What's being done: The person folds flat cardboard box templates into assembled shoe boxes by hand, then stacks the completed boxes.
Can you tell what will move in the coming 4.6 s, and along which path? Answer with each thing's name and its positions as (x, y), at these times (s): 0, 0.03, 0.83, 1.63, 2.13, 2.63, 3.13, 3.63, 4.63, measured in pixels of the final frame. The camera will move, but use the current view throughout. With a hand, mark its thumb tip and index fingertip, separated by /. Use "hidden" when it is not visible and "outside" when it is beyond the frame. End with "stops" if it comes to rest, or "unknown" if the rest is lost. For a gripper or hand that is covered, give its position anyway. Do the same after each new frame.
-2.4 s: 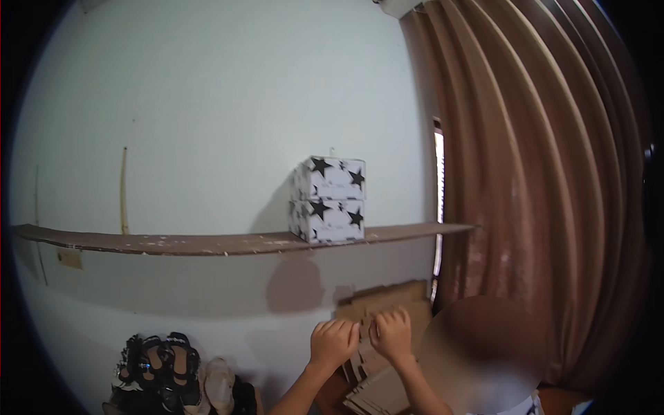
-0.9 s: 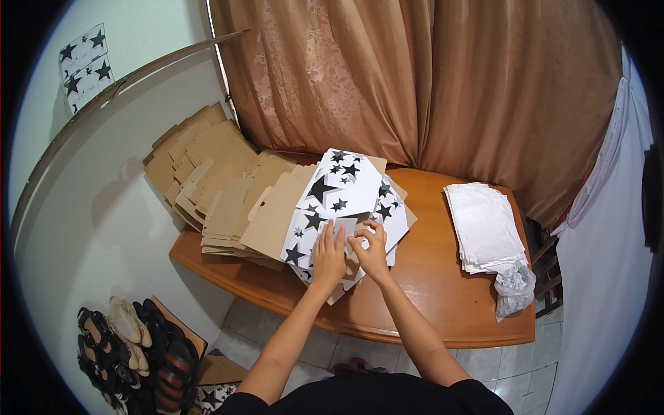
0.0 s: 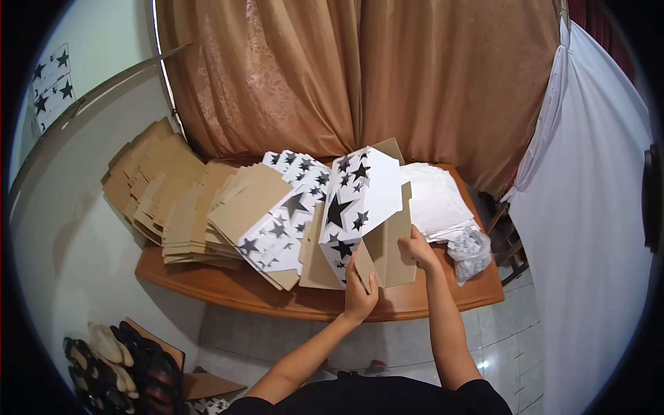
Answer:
star-patterned cardboard shoe box: (360, 220) (368, 223) (415, 273) (390, 265) (388, 254) stops
left hand: (369, 274)/(353, 251) (377, 278)/(359, 256) (404, 313)/(403, 309) (383, 306)/(361, 283) (392, 298)/(363, 269) (396, 296)/(378, 273) (389, 305)/(391, 288) (386, 302)/(392, 289) (390, 273)/(389, 263)
right hand: (397, 238)/(397, 227) (406, 242)/(405, 229) (440, 266)/(440, 255) (424, 251)/(421, 237) (408, 251)/(412, 233) (398, 261)/(401, 241) (396, 259)/(397, 244) (397, 265)/(399, 240) (396, 260)/(404, 240)

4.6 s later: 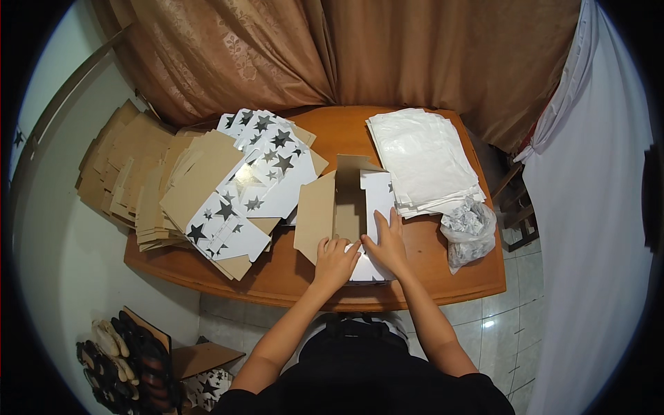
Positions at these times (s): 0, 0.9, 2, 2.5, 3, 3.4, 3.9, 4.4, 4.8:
star-patterned cardboard shoe box: (357, 225) (358, 224) (359, 225) (354, 231) (373, 247) (373, 248) (375, 245) stops
left hand: (357, 255)/(357, 242) (356, 196)/(348, 166) (352, 206)/(359, 199) (345, 199)/(342, 180) (309, 253)/(321, 236) (323, 278)/(324, 271) (342, 264)/(344, 249) (348, 278)/(352, 259) (321, 228)/(319, 224)
right hand: (366, 238)/(379, 212) (367, 226)/(372, 207) (365, 216)/(371, 193) (366, 233)/(378, 201) (386, 235)/(361, 224) (386, 246)/(381, 236) (396, 270)/(397, 256) (392, 274)/(394, 260) (424, 239)/(420, 236)

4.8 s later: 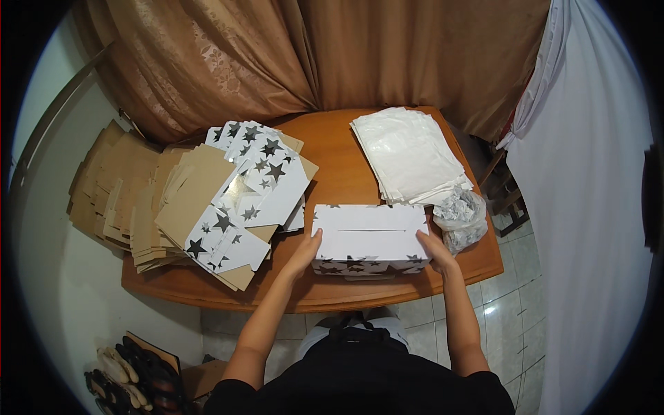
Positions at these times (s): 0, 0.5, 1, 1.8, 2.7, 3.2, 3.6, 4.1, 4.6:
star-patterned cardboard shoe box: (370, 239) (354, 225) (364, 224) (367, 240) (353, 257) (371, 248) stops
left hand: (317, 231)/(314, 228) (282, 226)/(282, 217) (312, 255)/(304, 243) (395, 294)/(368, 274) (301, 256)/(296, 250) (324, 220)/(320, 218) (311, 255)/(308, 249) (321, 297)/(313, 289) (312, 295)/(314, 296)
right hand: (419, 231)/(413, 229) (423, 230)/(424, 214) (414, 259)/(421, 241) (394, 295)/(393, 284) (389, 282)/(389, 276) (342, 304)/(332, 289) (336, 248)/(324, 242) (339, 310)/(331, 305) (342, 310)/(329, 301)

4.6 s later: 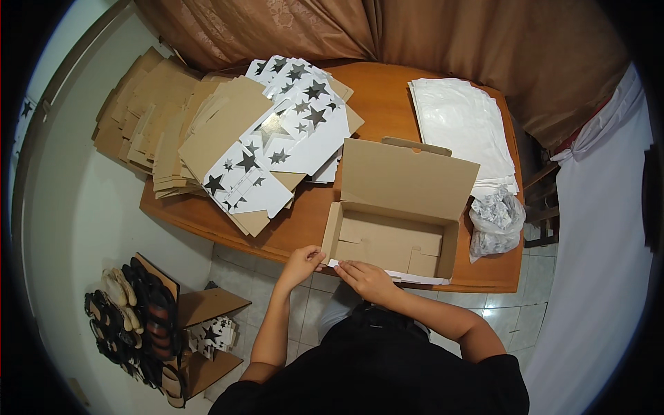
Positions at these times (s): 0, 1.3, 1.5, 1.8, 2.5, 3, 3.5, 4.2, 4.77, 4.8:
left hand: (324, 255)/(326, 256) (429, 295)/(439, 279) (429, 293)/(436, 281) (426, 290)/(431, 283) (440, 283)/(436, 282) (439, 281)/(439, 271) (330, 233)/(327, 226) (341, 242)/(333, 247) (351, 257)/(353, 241) (355, 261)/(358, 246)
right hand: (349, 281)/(339, 268) (452, 282)/(451, 278) (450, 283)/(448, 277) (455, 272)/(449, 265) (455, 241)/(447, 239) (453, 242)/(448, 241) (362, 208)/(352, 205) (356, 193)/(359, 194) (408, 274)/(407, 262) (416, 280)/(416, 270)

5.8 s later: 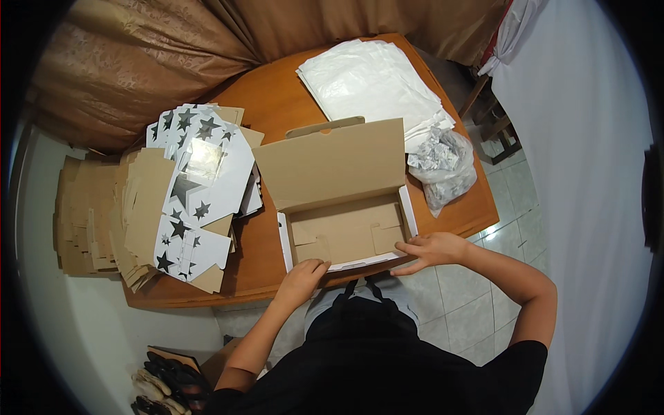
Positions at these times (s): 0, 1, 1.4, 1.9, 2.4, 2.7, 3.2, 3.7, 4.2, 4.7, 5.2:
star-patterned cardboard shoe box: (340, 207) (313, 208) stops
white tissue paper sheet: (371, 90) (372, 95) (396, 100) (416, 101) (320, 167) (305, 223) (309, 230) (328, 234) (330, 237) (327, 236) (339, 230)
left hand: (319, 278)/(327, 265) (389, 174)/(388, 163) (391, 127)/(364, 92) (353, 150)/(342, 135) (231, 224)/(225, 217) (267, 303)/(268, 295) (313, 255)/(296, 231) (332, 258)/(317, 219) (314, 270)/(302, 228) (294, 259)/(295, 224) (302, 237)/(303, 220)
right hand: (420, 255)/(393, 272) (395, 141)/(394, 137) (426, 114)/(426, 108) (478, 30)/(470, 27) (412, 103)/(407, 100) (413, 194)/(402, 200) (337, 232)/(314, 220) (349, 250)/(321, 223) (375, 225)/(342, 214) (382, 228)/(344, 208) (384, 222)/(371, 200)

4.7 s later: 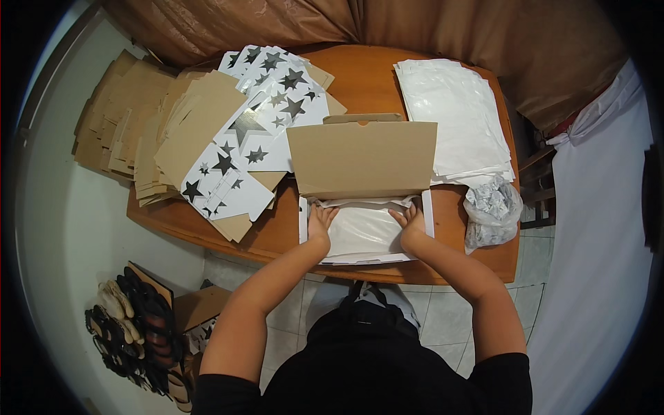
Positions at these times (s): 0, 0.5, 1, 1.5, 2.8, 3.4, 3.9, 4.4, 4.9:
star-patterned cardboard shoe box: (364, 204) (364, 204) (364, 204) (364, 204) (390, 215) (392, 224) (387, 226) stops
white tissue paper sheet: (365, 230) (381, 230) (391, 239) (391, 239) (391, 239) (391, 239) hidden hidden hidden
small silica gel packet: hidden hidden hidden (506, 219) (347, 241) hidden hidden hidden hidden
left hand: (319, 238)/(335, 207) (338, 222)/(346, 206) (444, 213)/(448, 209) (460, 236)/(467, 227) (344, 193)/(342, 167) (354, 221)/(363, 208) (352, 240)/(367, 228) (353, 251)/(370, 234) (353, 256)/(362, 246)
right hand: (415, 244)/(389, 211) (418, 239)/(414, 214) (491, 210)/(494, 205) (484, 215)/(487, 211) (424, 162)/(414, 144) (390, 274)/(387, 263) (400, 274)/(405, 251) (401, 259)/(397, 236) (406, 264)/(406, 251)

